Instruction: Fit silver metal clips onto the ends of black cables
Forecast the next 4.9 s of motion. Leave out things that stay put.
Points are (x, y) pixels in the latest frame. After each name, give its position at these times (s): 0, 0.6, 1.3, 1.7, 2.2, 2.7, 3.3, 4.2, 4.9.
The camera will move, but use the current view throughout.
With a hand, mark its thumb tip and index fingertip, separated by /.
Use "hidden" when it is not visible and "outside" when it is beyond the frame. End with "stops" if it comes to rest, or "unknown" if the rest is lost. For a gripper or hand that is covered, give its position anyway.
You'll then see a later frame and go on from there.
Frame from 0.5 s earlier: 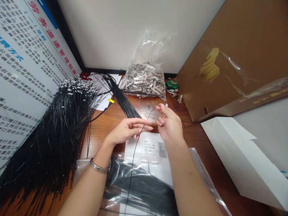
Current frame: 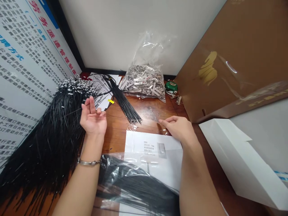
thin black cable: hidden hidden hidden (125, 104) (127, 105) (139, 119) (118, 142) (137, 155) (125, 152)
left hand: (83, 103)/(89, 100) (92, 108)/(98, 108) (131, 121)/(129, 126) (135, 118)/(133, 123) (134, 116)/(135, 119) (136, 113)/(137, 116) (147, 134)/(138, 133) (143, 120)/(143, 126) (143, 122)/(140, 126)
right hand: (162, 121)/(164, 123) (151, 116)/(149, 117) (143, 118)/(140, 119) (138, 121)/(134, 118) (139, 117)/(137, 117) (170, 113)/(168, 119) (161, 106)/(162, 109) (144, 111)/(145, 111) (141, 113)/(142, 115)

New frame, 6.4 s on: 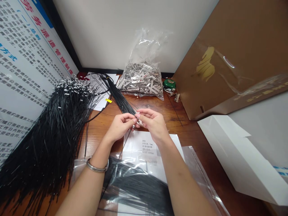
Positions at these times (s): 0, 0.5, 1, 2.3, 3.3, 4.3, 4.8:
left hand: (140, 120)/(138, 122) (138, 117)/(137, 120) (137, 117)/(136, 116) (133, 114)/(130, 113) (131, 112)/(132, 113) (134, 114)/(134, 114) (136, 115)/(136, 115)
right hand: (135, 114)/(137, 112) (139, 111)/(141, 109) (144, 110)/(145, 110) (139, 113)/(139, 111) (148, 108)/(153, 105) (140, 111)/(141, 107) (135, 115)/(135, 115)

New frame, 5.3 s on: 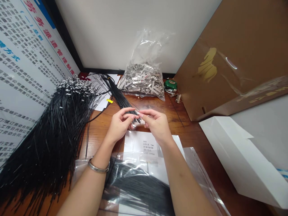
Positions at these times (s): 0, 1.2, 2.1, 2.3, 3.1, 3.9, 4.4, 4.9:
left hand: (136, 116)/(135, 111) (137, 117)/(135, 116) stops
right hand: (139, 114)/(138, 113) (137, 115)/(136, 114) (136, 115)/(136, 114) (137, 115)/(136, 114) (137, 115)/(135, 114) (137, 115)/(135, 114) (137, 117)/(134, 116) (138, 117)/(133, 117)

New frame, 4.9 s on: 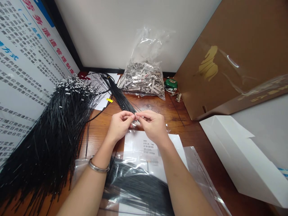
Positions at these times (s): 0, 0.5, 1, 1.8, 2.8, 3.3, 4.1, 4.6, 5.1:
thin black cable: (117, 153) (118, 153) (118, 153) (119, 153) (119, 153) (119, 153) (77, 111) hidden hidden
left hand: (136, 116)/(134, 118) (137, 116)/(135, 116) (138, 116)/(136, 117) (138, 116)/(135, 117) (139, 116)/(136, 117) (140, 117)/(139, 117) (81, 104)/(80, 101) (89, 105)/(99, 97) (95, 104)/(106, 100)
right hand: (138, 116)/(133, 116) (137, 115)/(134, 114) (137, 116)/(137, 116) (137, 116)/(137, 116) (139, 113)/(139, 114) (143, 110)/(145, 112) (168, 121)/(169, 123) (160, 112)/(160, 114) (145, 114)/(142, 111)

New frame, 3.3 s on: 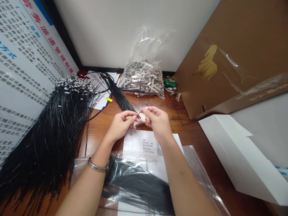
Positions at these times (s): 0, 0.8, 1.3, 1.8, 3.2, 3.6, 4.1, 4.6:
thin black cable: (118, 152) (76, 111) hidden hidden hidden hidden hidden hidden
thin black cable: hidden hidden (126, 99) (127, 101) (113, 135) (120, 148) (125, 146) (116, 154)
left hand: (140, 116)/(139, 116) (80, 104)/(79, 100) (89, 104)/(99, 97) (95, 104)/(105, 100) (140, 125)/(136, 122) (138, 126)/(147, 126) (130, 110)/(135, 110) (140, 118)/(141, 126)
right hand: (142, 109)/(144, 111) (167, 120)/(168, 122) (159, 112)/(159, 114) (145, 113)/(142, 111) (150, 105)/(151, 107) (153, 105)/(155, 106) (148, 107)/(149, 108) (140, 114)/(141, 115)

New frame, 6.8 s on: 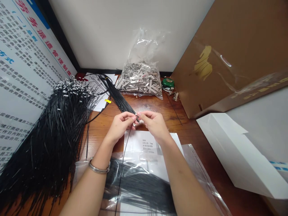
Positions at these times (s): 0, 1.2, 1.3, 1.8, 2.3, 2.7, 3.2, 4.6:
thin black cable: (124, 156) (121, 156) (120, 156) (118, 156) (117, 156) (117, 155) (116, 156) (102, 145)
left hand: (140, 117)/(137, 119) (139, 117)/(137, 119) (139, 117)/(137, 119) (139, 117)/(136, 119) (138, 117)/(136, 119) (138, 117)/(136, 119) (136, 117)/(135, 119) (113, 108)/(116, 105)
right hand: (136, 113)/(136, 117) (137, 116)/(135, 118) (137, 116)/(135, 117) (137, 115)/(138, 116) (137, 116)/(137, 117) (137, 116)/(137, 117) (137, 116)/(137, 117) (144, 110)/(143, 112)

